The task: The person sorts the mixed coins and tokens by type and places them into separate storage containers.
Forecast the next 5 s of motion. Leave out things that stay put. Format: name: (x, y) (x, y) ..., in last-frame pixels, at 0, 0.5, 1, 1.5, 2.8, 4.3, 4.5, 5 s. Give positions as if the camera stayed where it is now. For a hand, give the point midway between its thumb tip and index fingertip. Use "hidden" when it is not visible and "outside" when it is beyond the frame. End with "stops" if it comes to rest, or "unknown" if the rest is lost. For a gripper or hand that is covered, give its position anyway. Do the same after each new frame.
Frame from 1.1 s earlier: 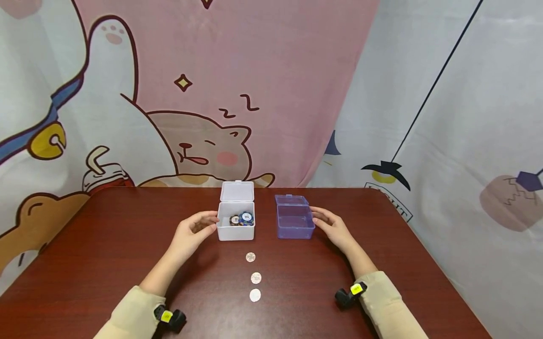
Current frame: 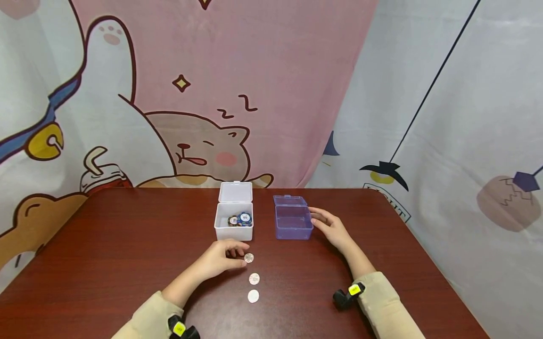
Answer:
silver coin: (249, 258) (249, 258) (248, 258) (247, 262) (270, 249) (290, 215) stops
left hand: (253, 257) (255, 258) (254, 262) (254, 263) (274, 249) (295, 214) stops

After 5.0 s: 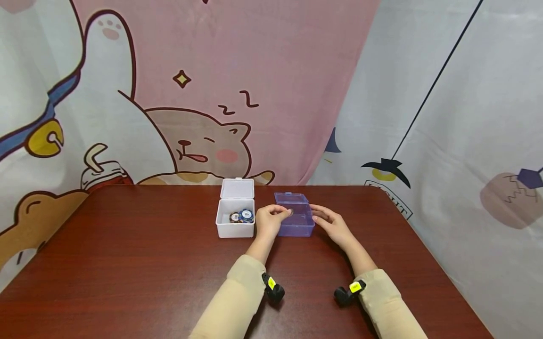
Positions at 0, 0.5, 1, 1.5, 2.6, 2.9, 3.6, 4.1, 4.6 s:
left hand: (295, 212) (295, 212) (296, 210) (301, 211) (291, 247) (280, 258) (264, 276) (262, 280) (260, 280)

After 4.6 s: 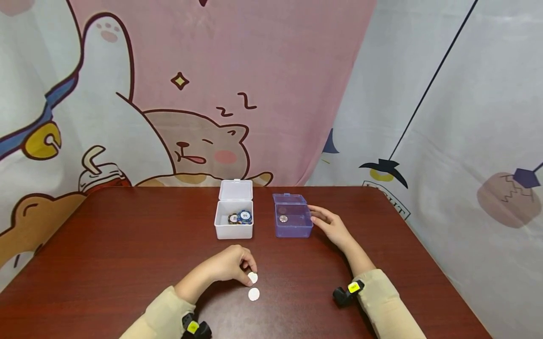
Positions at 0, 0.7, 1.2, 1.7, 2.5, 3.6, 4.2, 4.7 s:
silver coin: (253, 277) (252, 279) (264, 270) (277, 259) (288, 235) (286, 212) stops
left hand: (259, 281) (260, 278) (268, 269) (280, 259) (291, 236) (291, 211) stops

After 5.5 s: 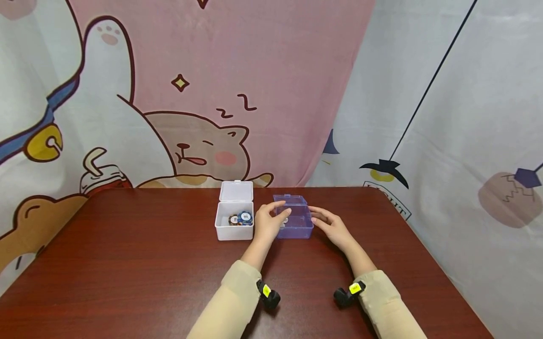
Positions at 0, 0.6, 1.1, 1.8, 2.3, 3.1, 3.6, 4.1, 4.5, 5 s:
silver coin: (254, 295) (254, 295) (254, 295) (254, 295) (254, 295) (254, 295) (254, 294) (254, 295) (256, 293) (264, 276)
left hand: (294, 206) (296, 209) (294, 222) (289, 251) (276, 270) (266, 295) (262, 300) (261, 300) (262, 293) (267, 276)

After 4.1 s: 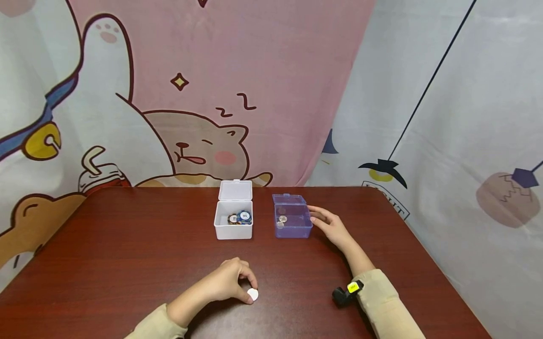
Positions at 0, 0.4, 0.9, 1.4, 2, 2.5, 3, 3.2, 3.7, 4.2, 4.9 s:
silver coin: (253, 294) (256, 292) (264, 275) (275, 261) (286, 242) (289, 226) (289, 215) (289, 212) (287, 209) (289, 211) (287, 222)
left hand: (260, 299) (261, 293) (266, 275) (278, 261) (289, 241) (291, 226) (294, 215) (293, 212) stops

